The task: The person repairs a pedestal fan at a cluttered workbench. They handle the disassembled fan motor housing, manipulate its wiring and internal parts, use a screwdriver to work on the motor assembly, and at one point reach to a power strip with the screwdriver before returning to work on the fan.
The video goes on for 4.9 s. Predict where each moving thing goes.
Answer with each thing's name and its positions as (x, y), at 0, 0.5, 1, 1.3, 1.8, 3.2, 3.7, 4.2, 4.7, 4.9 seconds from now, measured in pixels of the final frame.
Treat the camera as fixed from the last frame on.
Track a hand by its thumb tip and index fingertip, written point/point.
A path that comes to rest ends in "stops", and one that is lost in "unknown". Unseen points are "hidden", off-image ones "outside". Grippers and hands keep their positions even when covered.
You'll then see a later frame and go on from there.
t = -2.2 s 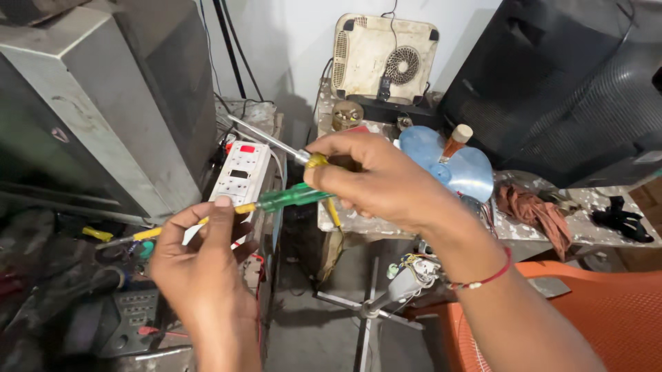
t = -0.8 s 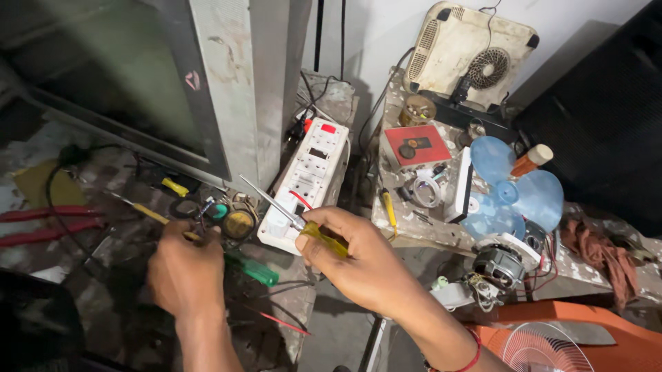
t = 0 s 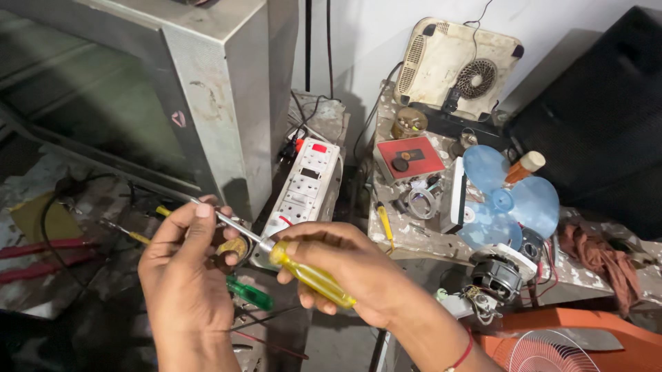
yellow-handled screwdriver: (274, 250) (329, 236) (434, 278) (482, 298) (504, 328) (519, 325) (514, 314) (492, 298) (511, 293) (500, 303)
left hand: (204, 209)/(207, 205) (275, 199)/(285, 196) (419, 243)/(420, 238) (472, 267)/(470, 266) (498, 300)/(491, 297) (480, 305)/(477, 287) (489, 292)/(484, 282) (491, 286)/(487, 288) (494, 267)/(495, 277) (482, 274)/(485, 285)
right hand: (293, 248)/(277, 246) (343, 266)/(337, 250) (442, 305)/(431, 290) (483, 326)/(481, 311) (512, 352)/(498, 343) (496, 327)/(493, 324) (501, 322)/(507, 319) (492, 313)/(501, 302) (533, 315)/(528, 302) (537, 324)/(528, 311)

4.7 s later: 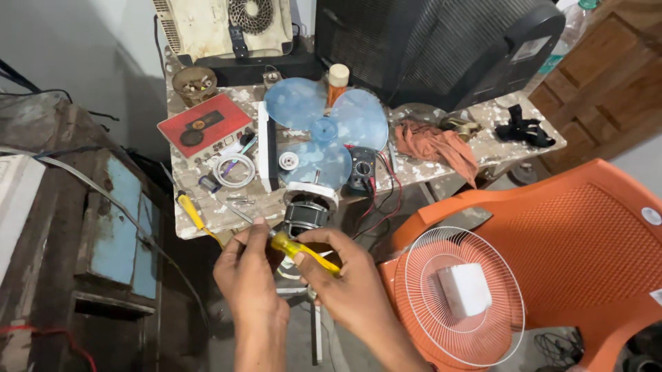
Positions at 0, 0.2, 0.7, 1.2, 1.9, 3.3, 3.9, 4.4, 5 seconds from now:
yellow-handled screwdriver: (279, 241) (267, 259) (244, 214) (285, 201) (208, 237) (243, 274) (270, 265) (277, 263) (278, 267)
small metal screw: hidden hidden hidden hidden (259, 214) (318, 284) (322, 257) (326, 249) (330, 248)
left hand: (257, 220)/(265, 230) (242, 235)/(254, 245) (259, 212)/(259, 213) (278, 204)/(281, 198) (243, 214)/(244, 204) (269, 259)/(256, 244) (299, 260)/(285, 235) (304, 260)/(289, 239) (305, 261)/(290, 240)
right hand: (296, 258)/(298, 242) (304, 266)/(301, 253) (328, 239)/(325, 233) (335, 232)/(337, 222) (273, 230)/(268, 215) (323, 291)/(325, 284) (326, 263)/(328, 255) (329, 252)/(331, 246) (333, 254)/(334, 246)

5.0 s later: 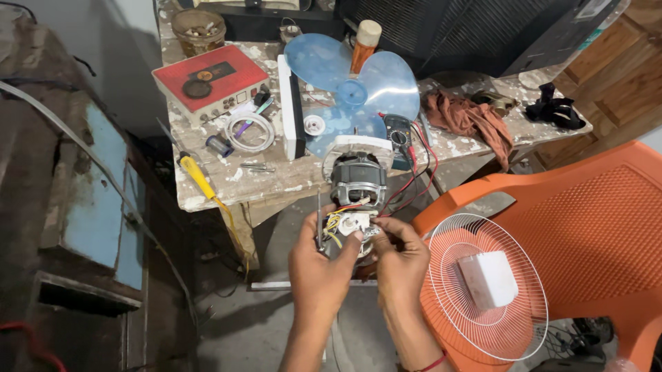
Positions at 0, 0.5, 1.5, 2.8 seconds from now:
yellow-handled screwdriver: (320, 242) (327, 238) (332, 232) (325, 227)
left hand: (356, 235)/(333, 209) (358, 235)/(335, 212) (350, 227)/(333, 195) (352, 231)/(331, 181)

